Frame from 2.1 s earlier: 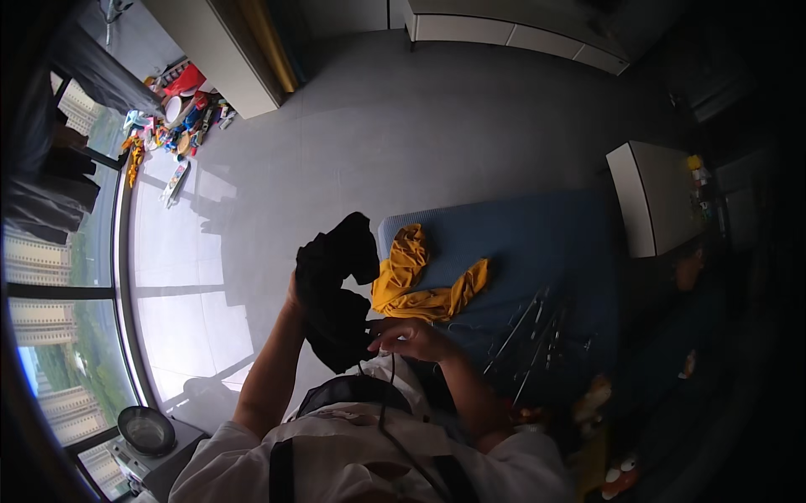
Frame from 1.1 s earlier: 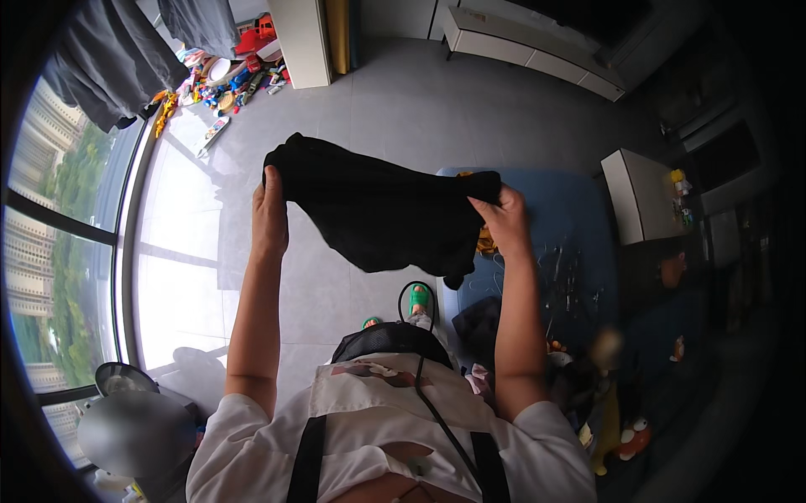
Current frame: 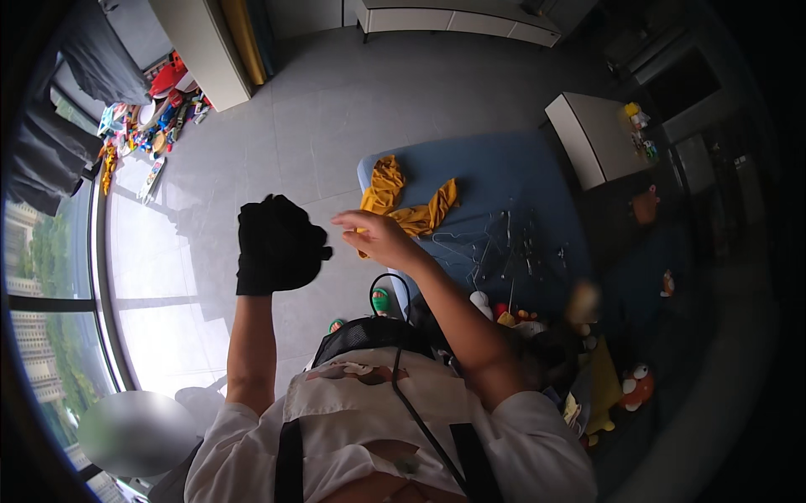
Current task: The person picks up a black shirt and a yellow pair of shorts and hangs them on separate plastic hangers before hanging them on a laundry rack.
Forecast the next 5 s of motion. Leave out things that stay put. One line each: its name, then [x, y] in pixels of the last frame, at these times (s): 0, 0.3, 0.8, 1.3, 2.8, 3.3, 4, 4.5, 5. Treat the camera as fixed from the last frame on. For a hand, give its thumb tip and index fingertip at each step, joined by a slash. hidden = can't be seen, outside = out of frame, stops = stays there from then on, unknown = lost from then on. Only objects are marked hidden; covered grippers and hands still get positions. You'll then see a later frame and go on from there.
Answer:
black shirt: [278, 245] [207, 193] [281, 218] [283, 222] [277, 250] [228, 253] [146, 323] [107, 379] [75, 366]
thin white hanger: hidden hidden hidden hidden [503, 239] [297, 177] [108, 296] [95, 355] [43, 294]
left hand: [317, 233]/[305, 223] [255, 196]/[250, 185] [245, 205]/[241, 196] [248, 212]/[244, 202] [241, 240]/[235, 226] [209, 275]/[189, 253] [124, 335]/[137, 312] [96, 388]/[95, 378] [86, 431]/[92, 429]
right hand: [348, 237]/[339, 222] [432, 256]/[427, 253] [441, 272]/[439, 271] [416, 284]/[426, 269] [494, 244]/[493, 241] [321, 181]/[312, 184] [135, 324]/[128, 322] [99, 366]/[95, 362] [42, 307]/[44, 307]

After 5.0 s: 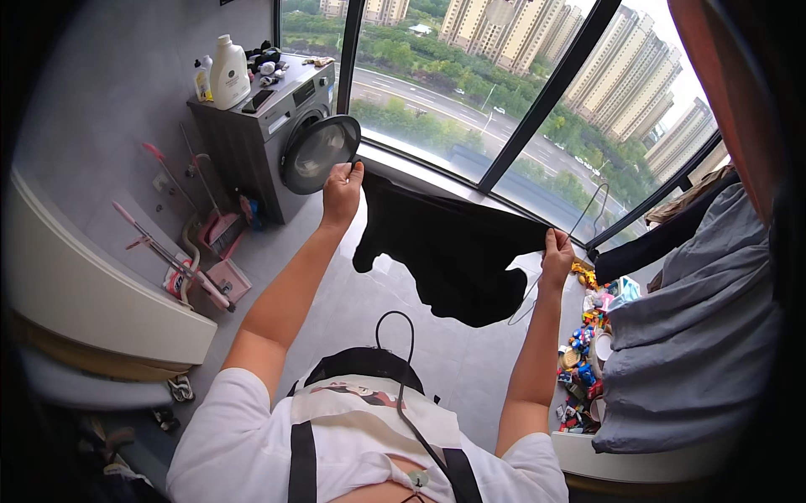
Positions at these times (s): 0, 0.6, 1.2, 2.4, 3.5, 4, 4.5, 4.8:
black shirt: [447, 249] [455, 144] [525, 176] [606, 163] [633, 177] [625, 200] [600, 180] [603, 179]
thin white hanger: [563, 249] [541, 172] [591, 211] [621, 180] [655, 182] [656, 227] [627, 200] [623, 196]
left hand: [359, 162]/[355, 176] [443, 94]/[433, 99] [515, 136]/[508, 139] [629, 152]/[629, 158] [604, 193]/[612, 193] [630, 180]/[633, 186] [629, 185]/[628, 189] [626, 176]/[624, 182]
right hand: [553, 229]/[549, 232] [553, 163]/[551, 166] [595, 205]/[592, 208] [619, 171]/[624, 175] [664, 177]/[662, 179] [662, 222]/[664, 228] [626, 191]/[627, 196] [622, 187]/[624, 194]

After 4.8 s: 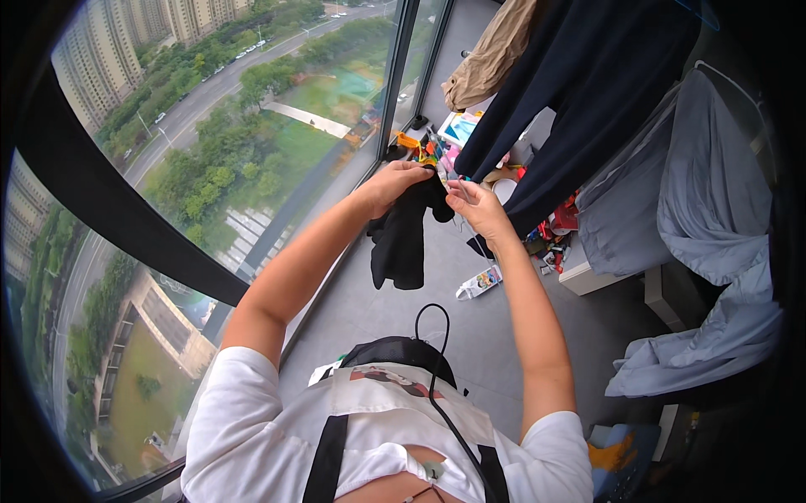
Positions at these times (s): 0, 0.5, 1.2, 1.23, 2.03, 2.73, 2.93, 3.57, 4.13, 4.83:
black shirt: [403, 229] [444, 235] [464, 209] [465, 206] [421, 218] [409, 248] [423, 234] [408, 236] [420, 255] [463, 237]
thin white hanger: [462, 207] [536, 163] [616, 221] [614, 221] [526, 237] [524, 225] [489, 209] [459, 215] [474, 214] [520, 211]
left hand: [432, 171]/[436, 178] [410, 246]/[418, 227] [361, 154]/[356, 143] [360, 143]/[354, 133] [326, 219]/[322, 216] [410, 162]/[417, 178] [418, 155]/[427, 170] [422, 135]/[433, 147] [405, 223]/[407, 224] [452, 232]/[458, 229]
right hand: [447, 197]/[448, 185] [540, 156]/[540, 154] [627, 195]/[626, 194] [627, 192]/[626, 191] [529, 238]/[531, 236] [523, 230]/[521, 219] [499, 215]/[494, 206] [450, 203]/[442, 197] [475, 189]/[474, 201] [522, 202]/[516, 214]

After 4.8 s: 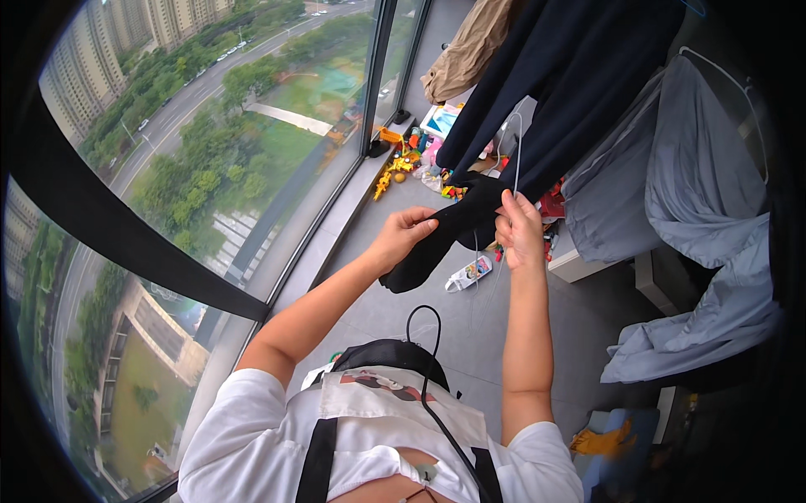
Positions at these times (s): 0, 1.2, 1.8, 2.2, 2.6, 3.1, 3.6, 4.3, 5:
black shirt: [447, 230] [415, 265] [415, 245] [420, 246] [414, 238] [403, 253] [416, 261] [399, 243] [415, 255]
thin white hanger: [504, 201] [494, 242] [494, 252] [450, 223] [449, 226] [448, 240] [449, 241] [493, 225] [457, 192]
left hand: [435, 225]/[441, 222] [424, 222]/[432, 220] [412, 198]/[416, 198] [418, 198]/[419, 197] [411, 213]/[407, 210] [405, 220]/[401, 220] [410, 214]/[407, 220] [312, 212]/[312, 214] [370, 262]/[365, 246]
right hand: [506, 192]/[500, 204] [503, 236]/[497, 248] [490, 250]/[485, 248] [438, 229]/[444, 224] [429, 228]/[441, 230] [451, 234]/[452, 238] [447, 227]/[447, 234] [498, 212]/[493, 224] [476, 178]/[468, 185]

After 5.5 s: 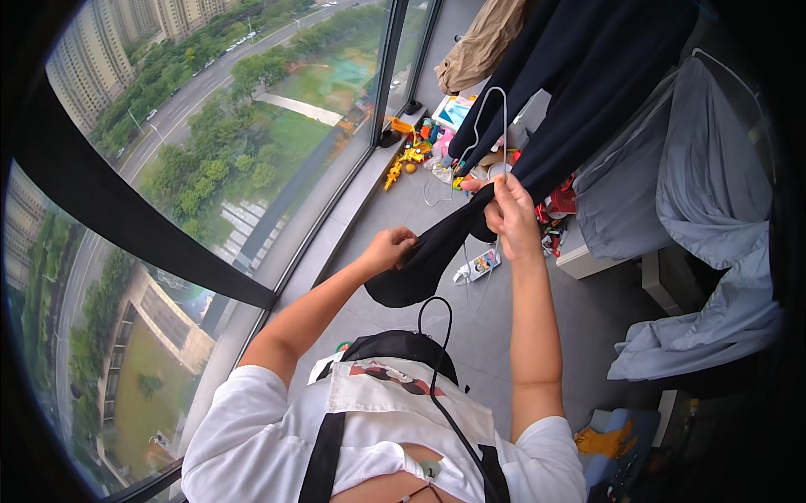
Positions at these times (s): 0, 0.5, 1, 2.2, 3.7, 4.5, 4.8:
black shirt: [428, 255] [432, 245] [474, 245] [492, 247] [420, 241] [442, 215] [434, 188]
thin white hanger: [481, 182] [498, 152] [570, 131] [576, 146] [533, 185] [581, 207] [614, 175]
left hand: [412, 241]/[415, 243] [369, 265]/[366, 269] [415, 270]/[411, 257] [430, 260]/[429, 247] [389, 225]/[407, 186] [334, 173]/[339, 163] [312, 116]/[306, 101]
right hand: [502, 177]/[490, 186] [520, 159]/[506, 179] [605, 151]/[591, 169] [607, 159]/[597, 176] [545, 175]/[536, 183] [599, 189]/[590, 192] [632, 171]/[620, 171]

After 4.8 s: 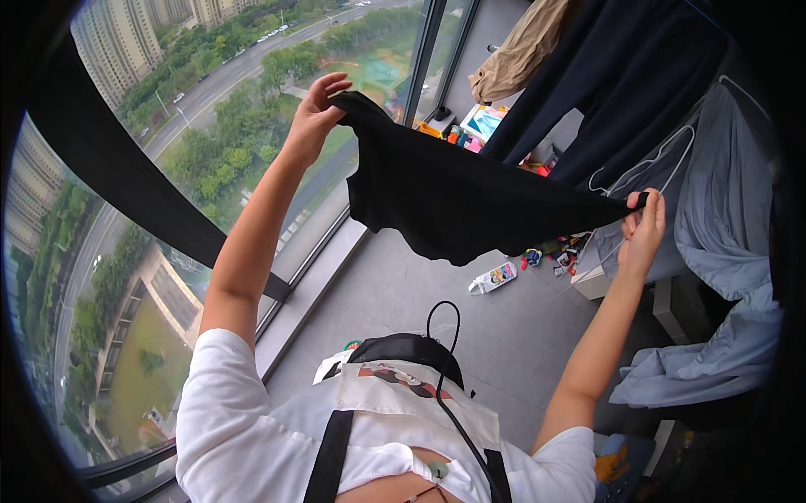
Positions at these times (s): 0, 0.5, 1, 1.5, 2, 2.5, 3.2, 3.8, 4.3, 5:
black shirt: [460, 195] [487, 259] [482, 253] [481, 263] [466, 263] [440, 270] [410, 270] [417, 252] [430, 251] [412, 267]
thin white hanger: [636, 195] [580, 177] [611, 208] [622, 216] [596, 209] [556, 230] [450, 227] [473, 225] [464, 216] [475, 218]
left hand: [342, 113]/[336, 98] [407, 250]/[412, 250] [385, 240]/[386, 241] [368, 234]/[369, 227] [362, 235]/[362, 233] [371, 208]/[369, 210] [422, 214]/[420, 213] [411, 219]/[408, 203] [428, 260]/[427, 242] [401, 225]/[405, 240]
right hand: [653, 192]/[641, 191] [614, 165]/[603, 169] [629, 192]/[620, 194] [646, 199]/[636, 201] [620, 205]/[609, 209] [560, 216]/[551, 224] [433, 243]/[451, 221] [457, 227]/[470, 214] [447, 225]/[459, 211] [459, 228]/[468, 217]

